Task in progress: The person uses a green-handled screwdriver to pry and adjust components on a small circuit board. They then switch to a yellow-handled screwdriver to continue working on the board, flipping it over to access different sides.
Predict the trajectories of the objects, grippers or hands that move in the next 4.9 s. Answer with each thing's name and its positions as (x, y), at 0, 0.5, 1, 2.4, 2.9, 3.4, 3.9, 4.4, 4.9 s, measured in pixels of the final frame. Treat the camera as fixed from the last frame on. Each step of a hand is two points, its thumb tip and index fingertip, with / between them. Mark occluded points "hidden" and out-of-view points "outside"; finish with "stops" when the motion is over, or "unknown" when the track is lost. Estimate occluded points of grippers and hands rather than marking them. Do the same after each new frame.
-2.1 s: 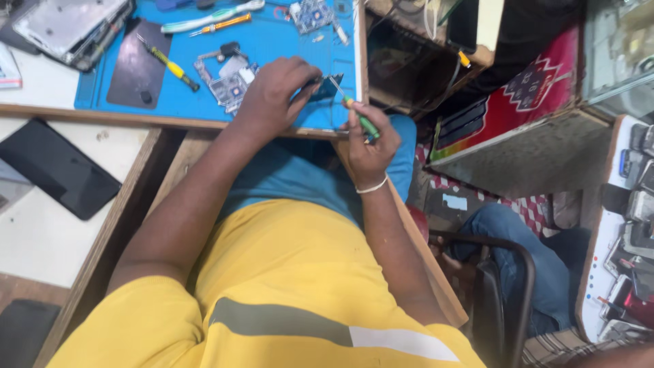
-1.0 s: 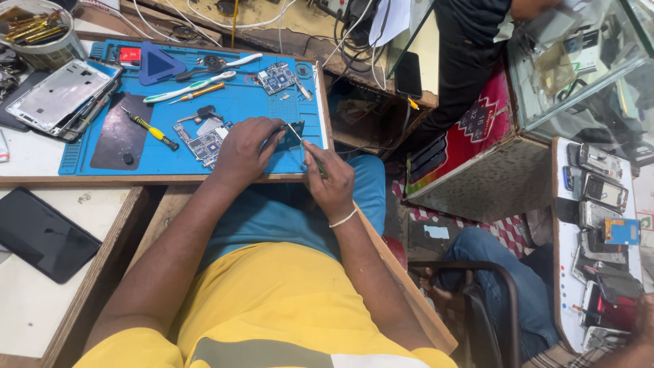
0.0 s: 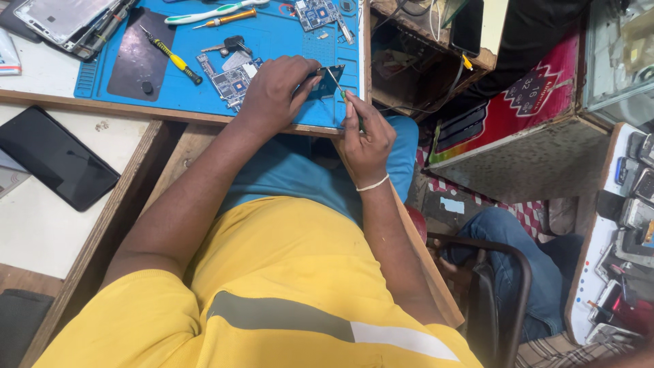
green-handled screwdriver: (344, 96) (348, 105) (342, 102) (341, 106) (345, 117) (343, 120) (354, 115) (345, 111) (347, 112)
small teal circuit board: (326, 83) (332, 91) (326, 91) (324, 94) (324, 98) (322, 105) (322, 106) (325, 113) (328, 124)
left hand: (319, 81)/(318, 67) (324, 92)/(324, 80) (320, 90)/(320, 81) (318, 96)/(319, 77) (313, 104)/(326, 82) (311, 109)/(327, 86) (313, 108)/(329, 89) (318, 111)/(337, 94) (326, 109)/(335, 99)
right hand: (349, 107)/(348, 93) (355, 114)/(352, 101) (347, 111)/(346, 101) (343, 114)/(344, 103) (340, 120)/(344, 108) (339, 123)/(342, 112) (347, 121)/(350, 105) (339, 119)/(341, 102) (338, 119)/(346, 103)

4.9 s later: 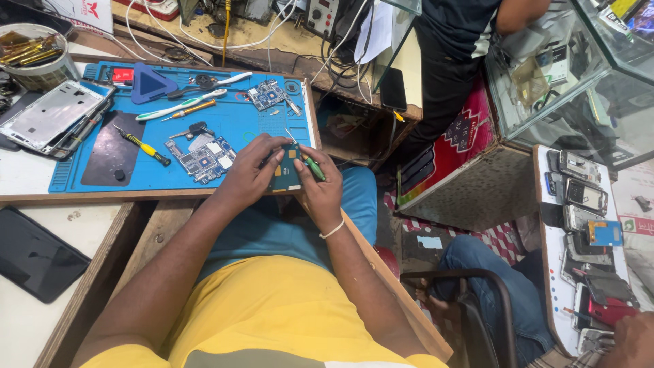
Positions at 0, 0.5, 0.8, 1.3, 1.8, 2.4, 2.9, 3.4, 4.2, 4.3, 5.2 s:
green-handled screwdriver: (305, 155) (304, 159) (305, 158) (303, 160) (306, 157) (321, 142) (316, 149) (315, 149) (313, 150) (313, 149) (305, 162)
small teal circuit board: (286, 170) (286, 177) (285, 177) (283, 180) (282, 180) (274, 147) (276, 144) (274, 144) stops
left hand: (281, 154)/(289, 143) (287, 162)/(281, 147) (289, 160)/(279, 147) (286, 162)/(283, 153) (285, 162)/(280, 153) (274, 137)/(269, 129) (277, 139)/(269, 128) (273, 141)/(265, 131) (275, 140)/(268, 131) (275, 140)/(268, 130) (276, 147)/(267, 139)
right hand: (296, 163)/(301, 146) (296, 165)/(301, 148) (298, 165)/(302, 149) (296, 168)/(298, 154) (296, 168)/(301, 150) (316, 143)/(319, 135) (314, 147)/(314, 141) (311, 150)/(311, 144) (309, 150)/(311, 142) (309, 150)/(311, 142) (296, 162)/(298, 153)

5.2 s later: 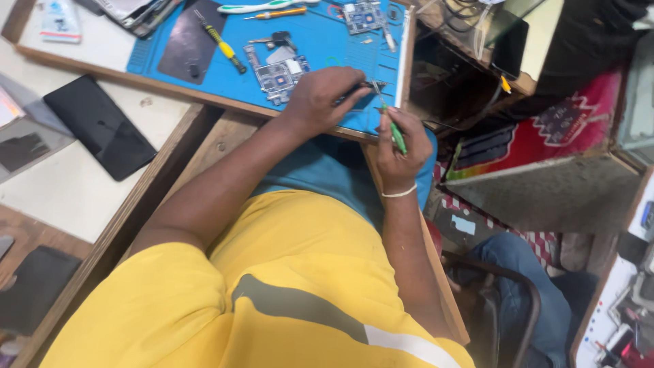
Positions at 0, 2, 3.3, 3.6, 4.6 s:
green-handled screwdriver: (389, 119) hidden (361, 47) stops
small teal circuit board: (361, 91) outside (407, 106) (391, 115) (398, 114)
orange-yellow-handled screwdriver: (276, 14) outside (437, 99) (441, 96) (441, 104)
left hand: (366, 93)/(360, 82) outside (403, 101)/(408, 85) (391, 96)/(391, 79) (385, 90)/(394, 81)
right hand: (383, 116)/(389, 108) outside (473, 90)/(474, 90) (469, 95)/(475, 96) (453, 99)/(452, 96)

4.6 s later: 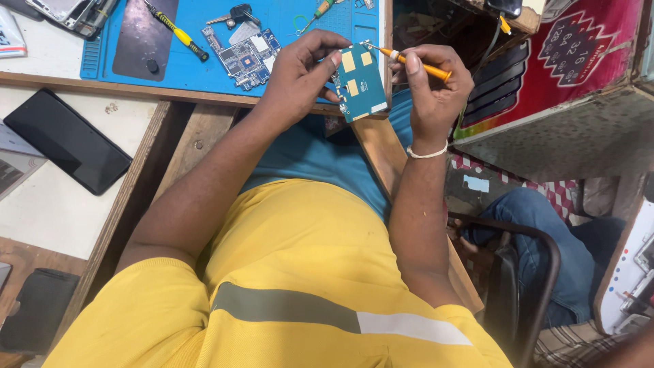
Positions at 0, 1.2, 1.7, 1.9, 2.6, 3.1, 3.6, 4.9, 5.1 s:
small teal circuit board: (359, 82) (246, 23) (303, 60) (300, 58) (305, 69) stops
orange-yellow-handled screwdriver: (409, 61) (383, 59) (365, 62) (360, 65) (356, 69) (361, 65) (358, 68) (365, 65) (363, 66)
left hand: (339, 57)/(349, 45) outside (289, 7)/(315, 23) outside/(318, 23) (321, 52)/(320, 41) (326, 58)/(324, 41) (326, 58)/(324, 40) (321, 45)/(320, 32) (307, 26)/(318, 32)
right hand: (411, 56)/(411, 53) (377, 58)/(381, 50) (364, 62)/(366, 57) (358, 63)/(359, 59) (357, 74)/(358, 65) (361, 71)/(364, 62) (356, 77)/(357, 61) (361, 65)/(360, 56) (360, 67)/(359, 57)

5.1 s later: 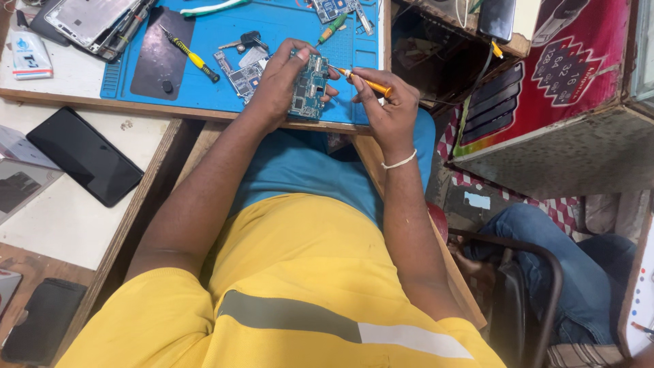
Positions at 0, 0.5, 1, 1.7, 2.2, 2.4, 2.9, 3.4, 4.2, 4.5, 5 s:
small teal circuit board: (309, 85) (307, 86) (309, 87) (312, 88) (315, 86) (320, 77) (327, 76) (314, 80) (311, 70) (311, 70) (322, 71)
orange-yellow-handled screwdriver: (360, 80) (360, 81) (360, 78) (365, 79) (367, 77) (370, 72) (377, 73) (372, 79) (360, 92) (359, 92) (371, 87)
left hand: (308, 45)/(318, 50) (290, 32)/(318, 51) (291, 34)/(324, 54) (296, 40)/(327, 57) (305, 47)/(330, 54) (311, 48)/(337, 47) (318, 42)/(340, 47) (311, 43)/(337, 53) (298, 35)/(328, 41) (297, 34)/(328, 38) (304, 44)/(325, 38)
right hand: (357, 80)/(356, 72) (356, 80)/(356, 70) (355, 79)/(356, 70) (359, 76)/(361, 71) (361, 74)/(365, 74) (366, 75)/(370, 64) (374, 71)/(380, 71) (366, 76)/(373, 72) (354, 91)/(355, 89) (351, 91)/(351, 89) (360, 81)/(368, 88)

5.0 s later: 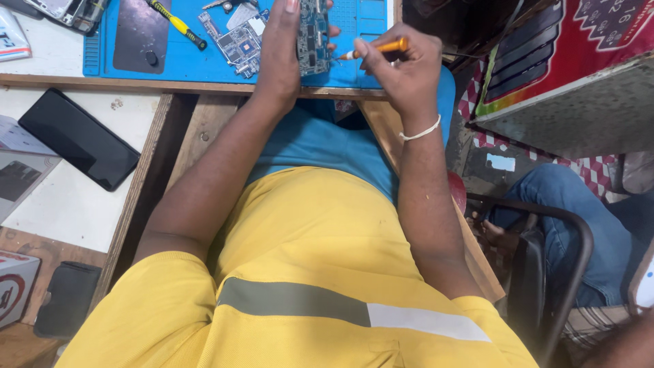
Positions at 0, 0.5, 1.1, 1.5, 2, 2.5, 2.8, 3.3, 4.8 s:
orange-yellow-handled screwdriver: (369, 52) (368, 39) (338, 47) (337, 53) (337, 55) (337, 54) (338, 54) (336, 57) (382, 52)
left hand: (289, 5)/outside (308, 14)/outside outside outside outside outside outside outside (310, 17)/outside
right hand: (356, 46)/(366, 53) (362, 39)/(365, 32) (335, 53)/(336, 39) (333, 57)/(334, 46) (332, 57)/(331, 47) (332, 57)/(331, 46) (332, 57)/(331, 45) (333, 59)/(330, 48) (376, 49)/(378, 48)

